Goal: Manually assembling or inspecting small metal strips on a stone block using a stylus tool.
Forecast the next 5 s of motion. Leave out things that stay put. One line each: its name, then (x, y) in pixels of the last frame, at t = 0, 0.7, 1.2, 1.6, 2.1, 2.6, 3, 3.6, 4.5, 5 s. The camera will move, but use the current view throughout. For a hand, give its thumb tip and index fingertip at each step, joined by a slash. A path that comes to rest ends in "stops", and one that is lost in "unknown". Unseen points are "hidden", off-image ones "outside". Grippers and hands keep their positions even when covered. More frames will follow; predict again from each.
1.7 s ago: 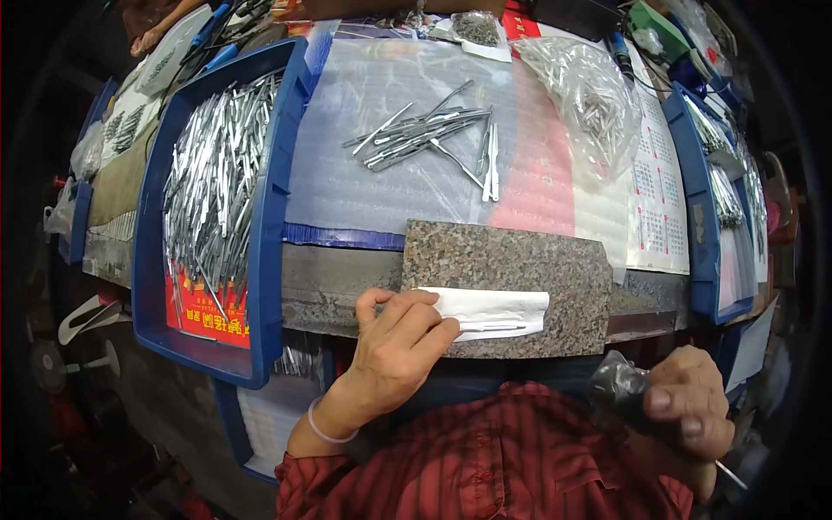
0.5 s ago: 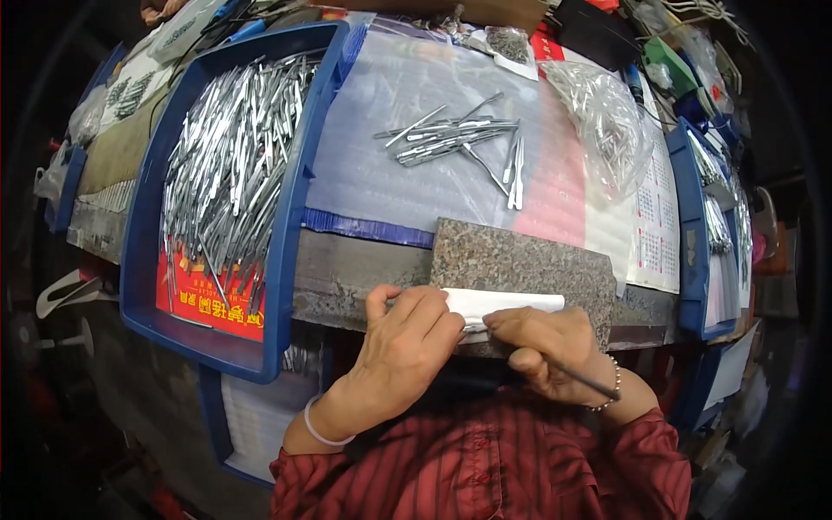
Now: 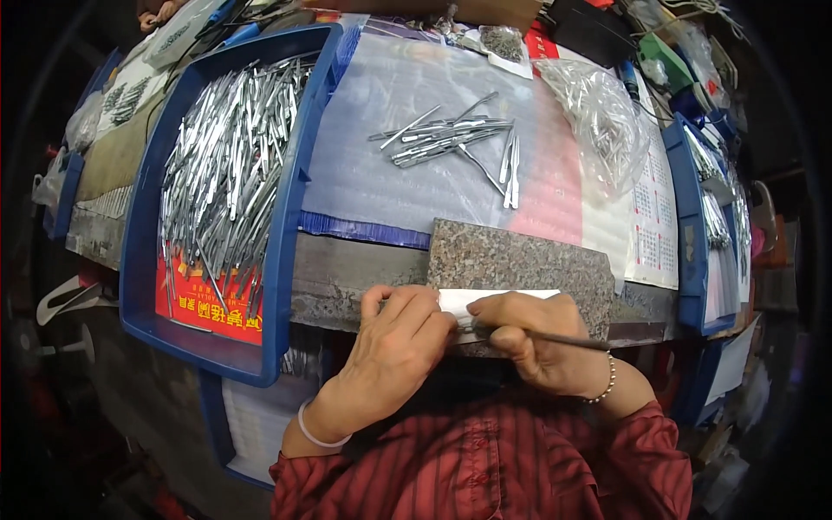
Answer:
dark thin metal stylus tool: (553, 338) (597, 349) (586, 340) (560, 349) (549, 357) (488, 395) (488, 399) (543, 396) (649, 170) (596, 145)
slim silver metal strip: (465, 329) (487, 325) (505, 375) (491, 406) (471, 411) (255, 367) hidden hidden hidden hidden
slim silver metal strip: hidden hidden hidden hidden hidden hidden hidden hidden (543, 402) (480, 412)
left hand: (441, 340)/(448, 328) (439, 336)/(442, 329) (442, 392)/(447, 390) (463, 425)/(466, 410) (438, 423)/(441, 417) (262, 369)/(260, 369) (343, 386)/(342, 378) (448, 179)/(443, 170) (513, 435)/(516, 423) (469, 410)/(477, 392)
right hand: (480, 342)/(491, 325) (567, 336)/(562, 324) (554, 368)/(540, 355) (518, 388)/(509, 386) (502, 396)/(497, 389) (465, 414)/(462, 405) (475, 422)/(467, 410) (530, 415)/(520, 404) (618, 195)/(614, 194) (607, 174)/(611, 167)

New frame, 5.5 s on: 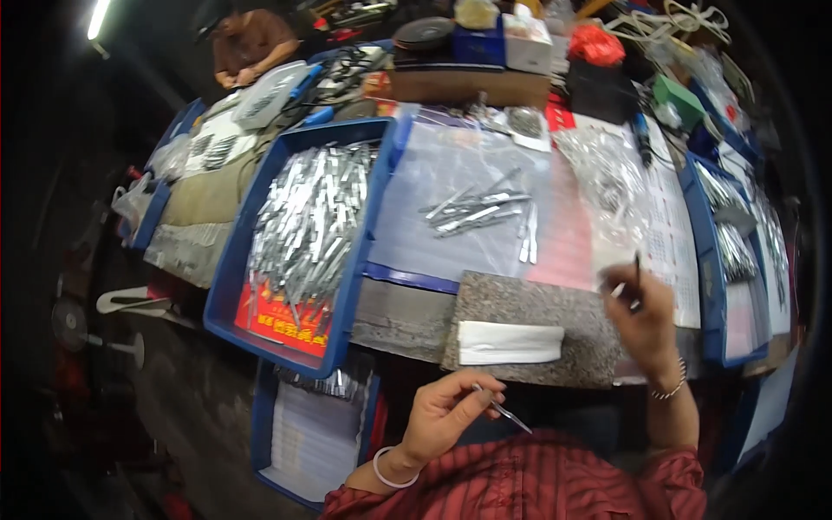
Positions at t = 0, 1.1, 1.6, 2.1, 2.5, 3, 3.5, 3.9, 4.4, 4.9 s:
dark thin metal stylus tool: (637, 279) (555, 438) (548, 446) (534, 464) (620, 382) (587, 372) (638, 421) (642, 412) (535, 387) (573, 372)
slim silver metal strip: (503, 411) (519, 399) (517, 400) (509, 399) (517, 357) (512, 357) (505, 354) (520, 356) (513, 355) (506, 354)
small shiny metal insert: (618, 290) (517, 392) (513, 392) (512, 401) hidden hidden hidden hidden hidden hidden
left hand: (486, 396)/(499, 384) (499, 381)/(520, 371) (496, 382)/(516, 372) (502, 391)/(514, 388) (491, 364)/(496, 354) (481, 363)/(487, 352) (471, 362)/(475, 351) (488, 363)/(492, 353) (470, 361)/(475, 351) (466, 360)/(473, 349)
right hand: (609, 292)/(608, 276) (536, 413)/(531, 392) (536, 421)/(527, 391) (534, 423)/(525, 402) (573, 368)/(571, 342) (537, 370)/(544, 363) (565, 387)/(562, 372) (554, 372)/(548, 355) (477, 373)/(495, 358) (480, 370)/(492, 353)

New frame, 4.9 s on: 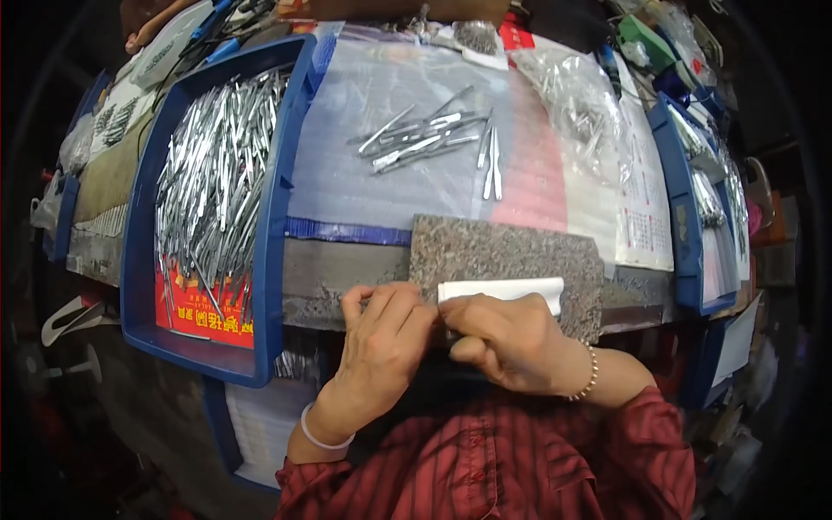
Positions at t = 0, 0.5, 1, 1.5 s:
dark thin metal stylus tool: (567, 346) (604, 323) (615, 248) (602, 226)
slim silver metal strip: (475, 321) (466, 320) (266, 389) hidden
left hand: (428, 332)/(434, 320) (414, 333)/(418, 325) (267, 396)/(265, 396) (261, 375)/(257, 374)
right hand: (453, 355)/(466, 332) (552, 316)/(546, 305) (618, 267)/(619, 246) (613, 246)/(617, 236)

